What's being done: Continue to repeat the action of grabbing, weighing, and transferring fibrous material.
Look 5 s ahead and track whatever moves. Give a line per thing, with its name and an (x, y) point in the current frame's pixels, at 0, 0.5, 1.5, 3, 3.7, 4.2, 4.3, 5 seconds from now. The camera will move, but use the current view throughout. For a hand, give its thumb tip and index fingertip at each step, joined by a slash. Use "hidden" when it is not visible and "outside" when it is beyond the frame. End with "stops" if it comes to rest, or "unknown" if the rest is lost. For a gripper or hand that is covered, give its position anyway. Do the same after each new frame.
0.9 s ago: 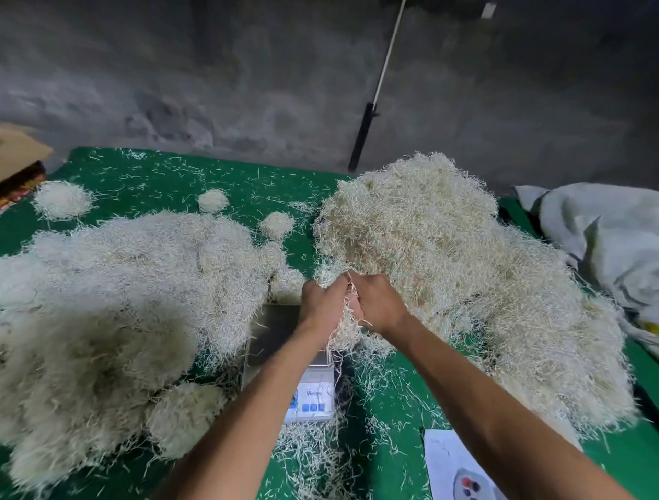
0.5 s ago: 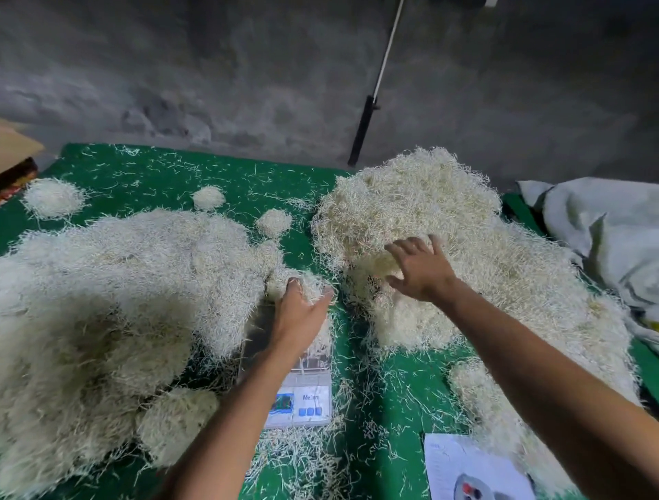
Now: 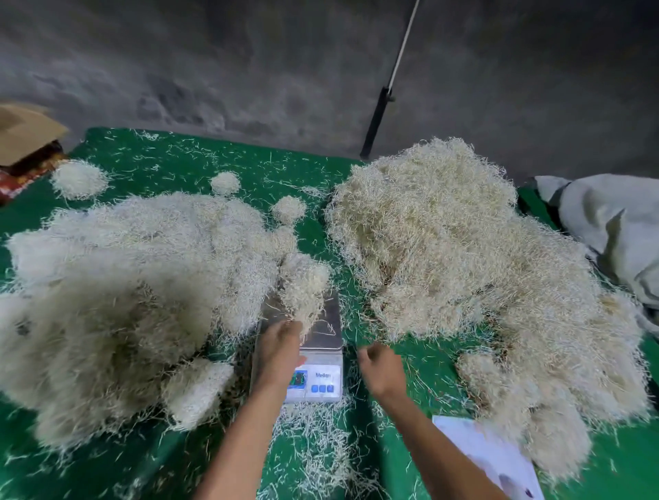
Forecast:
left hand: (295, 318)/(293, 315) (293, 470)/(288, 435) (281, 431)/(281, 412) (274, 445)/(272, 422) (273, 446)/(273, 423) (274, 446)/(273, 425) (274, 446)/(273, 424) (269, 450)/(271, 422)
right hand: (361, 348)/(360, 362) (325, 483)/(341, 444) (308, 306)/(341, 288) (330, 424)/(347, 397) (330, 427)/(347, 399) (333, 342)/(355, 338) (292, 324)/(327, 299) (296, 485)/(300, 440)

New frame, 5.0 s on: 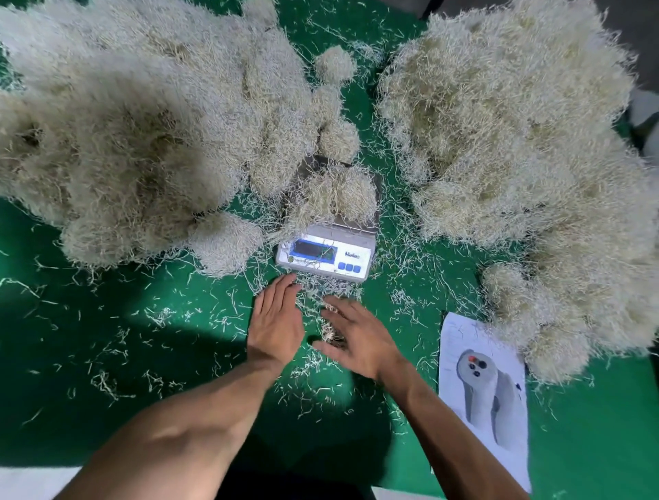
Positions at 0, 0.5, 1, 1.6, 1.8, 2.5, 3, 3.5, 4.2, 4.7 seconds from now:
handful of pale shredded fibers: (334, 198) (334, 198) (334, 198) (334, 198) (334, 198) (314, 196) (331, 130) (438, 94) (322, 148) outside
small pinch of loose fiber strands: (332, 329) (363, 265) (367, 171) hidden hidden hidden hidden hidden hidden hidden
left hand: (292, 310)/(295, 287) (292, 302)/(289, 276) (294, 301)/(289, 278) (296, 301)/(296, 285) (297, 300)/(295, 284) (306, 164)/(308, 165) (347, 122)/(345, 97) (511, 23)/(530, 77) (326, 72)/(375, 124) outside/(202, 37)
right hand: (317, 341)/(322, 308) (371, 271)/(363, 258) (373, 168)/(372, 169) (353, 311)/(364, 294) (356, 309)/(365, 295) (321, 177)/(317, 172) (344, 86)/(343, 44) (538, 9)/outside (327, 98)/(294, 142) (249, 9)/outside

